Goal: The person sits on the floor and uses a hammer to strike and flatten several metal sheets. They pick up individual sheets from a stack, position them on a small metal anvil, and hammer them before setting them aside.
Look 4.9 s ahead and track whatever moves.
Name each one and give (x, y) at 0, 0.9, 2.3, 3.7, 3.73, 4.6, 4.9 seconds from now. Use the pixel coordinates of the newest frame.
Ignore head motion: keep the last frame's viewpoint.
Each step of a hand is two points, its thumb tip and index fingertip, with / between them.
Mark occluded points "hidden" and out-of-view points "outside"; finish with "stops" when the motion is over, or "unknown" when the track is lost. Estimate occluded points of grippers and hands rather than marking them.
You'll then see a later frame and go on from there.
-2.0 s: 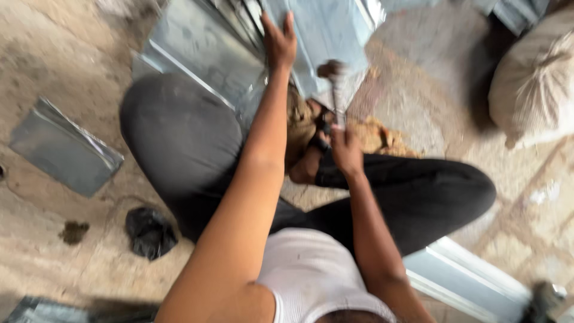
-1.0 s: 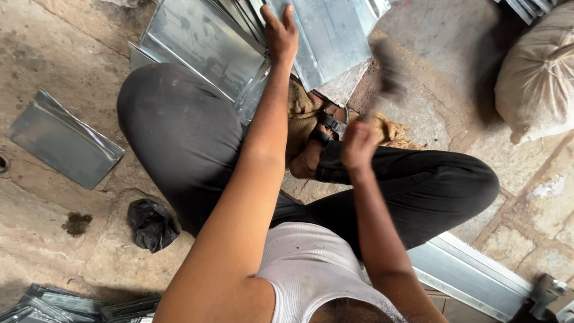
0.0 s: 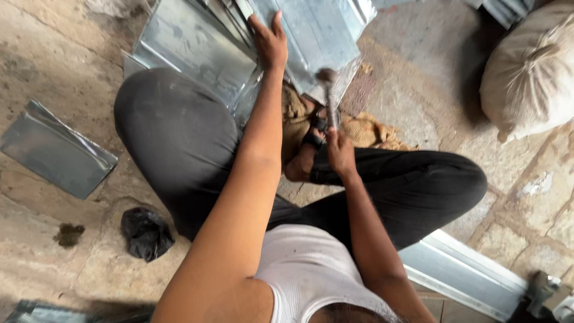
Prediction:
metal hammer: (331, 103) (335, 84) (361, 86) (324, 83) (324, 84) (328, 89) (477, 119)
galvanized metal sheet with seam: (316, 38) (311, 36) (307, 30) (293, 24) (294, 24) (292, 27) (299, 27)
left hand: (280, 14)/(256, 13) (271, 14)/(253, 14) (268, 15)/(238, 3) (279, 49)/(245, 13) (279, 48)/(245, 14) (280, 40)/(252, 13) (282, 49)/(256, 25)
right hand: (331, 126)/(330, 135) (339, 109)/(334, 124) (350, 105)/(339, 116) (320, 108)/(315, 120) (320, 108)/(315, 119) (338, 119)/(329, 133) (449, 147)/(414, 132)

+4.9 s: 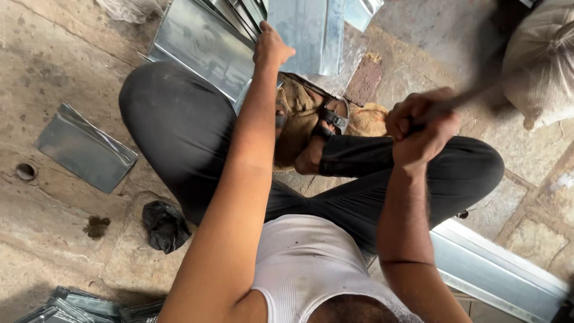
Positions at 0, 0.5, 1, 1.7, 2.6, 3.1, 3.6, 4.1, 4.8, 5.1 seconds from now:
metal hammer: (475, 92) (401, 56) (409, 56) (371, 65) (340, 78) (346, 81) (350, 93) (339, 96) (356, 91) (388, 84)
galvanized metal sheet with seam: (306, 29) (305, 33) (304, 33) (299, 34) (295, 27) (296, 25) (298, 31) (293, 30) (310, 61) (302, 54)
left hand: (291, 52)/(265, 32) (293, 54)/(266, 32) (286, 53)/(263, 31) (287, 53)/(262, 38) (287, 50)/(258, 35) (285, 47)/(261, 32) (282, 51)/(251, 26) (274, 48)/(247, 12) (296, 68)/(273, 16) (292, 58)/(257, 21)
right hand: (447, 125)/(412, 114) (383, 104)/(367, 120) (392, 97)/(373, 108) (354, 97)/(344, 111) (335, 109)/(334, 127) (348, 116)/(338, 130) (351, 119)/(343, 137) (336, 125)/(333, 137) (343, 115)/(340, 129) (373, 122)/(358, 132)

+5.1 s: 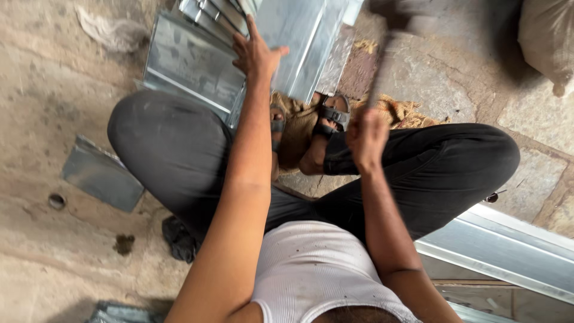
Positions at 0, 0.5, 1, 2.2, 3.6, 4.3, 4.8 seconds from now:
metal hammer: (382, 65) (350, 57) (341, 65) (355, 37) (364, 69) (373, 50) (382, 58)
galvanized metal sheet with seam: (296, 43) (290, 36) (288, 37) (298, 47) (336, 35) (305, 34) (304, 34)
left hand: (287, 49)/(245, 17) (285, 40)/(241, 16) (282, 43)/(243, 22) (276, 58)/(245, 32) (283, 24)/(297, 21) (337, 74)/(333, 38) (334, 82)/(324, 47)
right hand: (369, 109)/(357, 120) (346, 94)/(338, 107) (343, 96)/(343, 111) (354, 76)/(348, 95) (378, 75)/(352, 90) (378, 71)/(354, 87) (382, 74)/(361, 88)

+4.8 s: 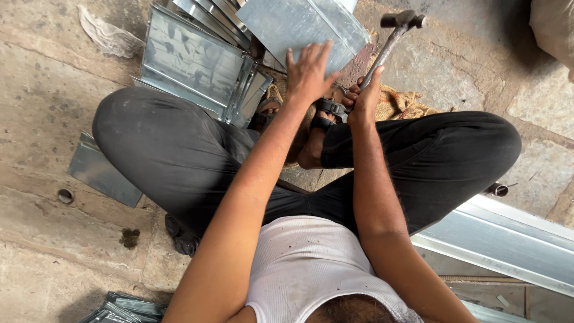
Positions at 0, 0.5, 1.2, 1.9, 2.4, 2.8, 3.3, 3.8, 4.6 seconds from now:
metal hammer: (384, 52) (353, 66) (378, 60) (393, 45) (374, 35) (347, 61) (336, 73) (336, 80) (336, 72)
galvanized metal sheet with seam: (303, 29) (294, 34) (299, 38) (295, 37) (288, 24) (286, 20) (283, 17) (280, 17) (292, 33)
left hand: (335, 77)/(324, 42) (288, 52)/(253, 41) (296, 28)/(271, 5) (291, 25)/(265, 2) (284, 16)/outside (284, 11)/outside (277, 1)/outside (273, 3)/outside (286, 24)/(263, 2)
right hand: (383, 69)/(362, 83) (333, 88)/(329, 101) (367, 112)/(352, 128) (378, 102)/(364, 117) (375, 92)/(360, 111) (345, 97)/(342, 112) (342, 104)/(344, 118) (339, 112)/(336, 127) (337, 107)/(334, 120)

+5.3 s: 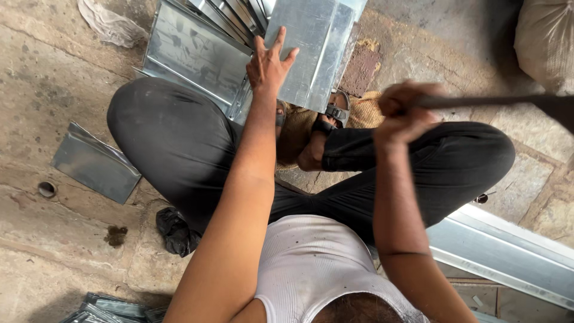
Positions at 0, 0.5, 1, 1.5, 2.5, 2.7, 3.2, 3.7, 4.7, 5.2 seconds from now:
metal hammer: (489, 100) (477, 51) (397, 46) (354, 60) (350, 81) (341, 79) (373, 75) (345, 70) (344, 50) (348, 60)
galvanized metal sheet with seam: (307, 54) (308, 47) (303, 43) (304, 42) (304, 33) (301, 32) (293, 38) (295, 49) (301, 59) (305, 52)
left hand: (295, 52)/(279, 25) (298, 40)/(279, 14) (295, 31)/(277, 8) (295, 21)/outside (292, 19)/outside (288, 16)/outside (280, 18)/outside (278, 37)/(252, 18) (284, 48)/(259, 23) (270, 37)/(254, 41)
right hand: (428, 115)/(405, 101) (439, 99)/(409, 101) (393, 88)/(377, 101) (352, 102)/(349, 120) (346, 121)/(339, 135) (343, 126)/(337, 139) (361, 117)/(355, 129) (347, 102)/(338, 115) (343, 74)/(339, 91) (338, 89)/(338, 103)

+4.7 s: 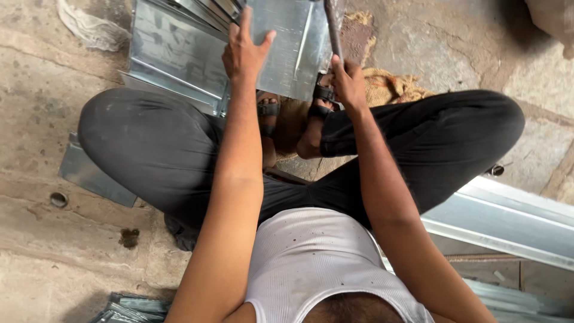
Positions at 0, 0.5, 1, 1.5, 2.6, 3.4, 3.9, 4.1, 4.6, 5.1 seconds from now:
metal hammer: (334, 31) (340, 42) (323, 45) (312, 47) (325, 58) (320, 58) (323, 60) (330, 65) (324, 63) (319, 59)
galvanized metal sheet with seam: (285, 47) (290, 39) (272, 43) (259, 51) outside outside stops
galvanized metal sheet with folded edge: (179, 52) (179, 52) (179, 52) (179, 52) (179, 52) (179, 52) (179, 52) (172, 74) (174, 82) (193, 64)
left hand: (272, 36)/(244, 11) (256, 26)/(241, 32) (246, 20)/(229, 23) (256, 29)/(232, 17) outside (199, 46)/(184, 52) (171, 82)/(145, 89) (172, 97)/(153, 107) (159, 75)/(148, 72) (188, 54)/(161, 47)
right hand: (335, 57)/(334, 75) (332, 74)/(334, 89) (309, 94)/(319, 91) (330, 94)/(338, 87) (303, 96)/(315, 86) (298, 98)/(316, 77) (298, 94)/(312, 92) (287, 97)/(302, 94) stops

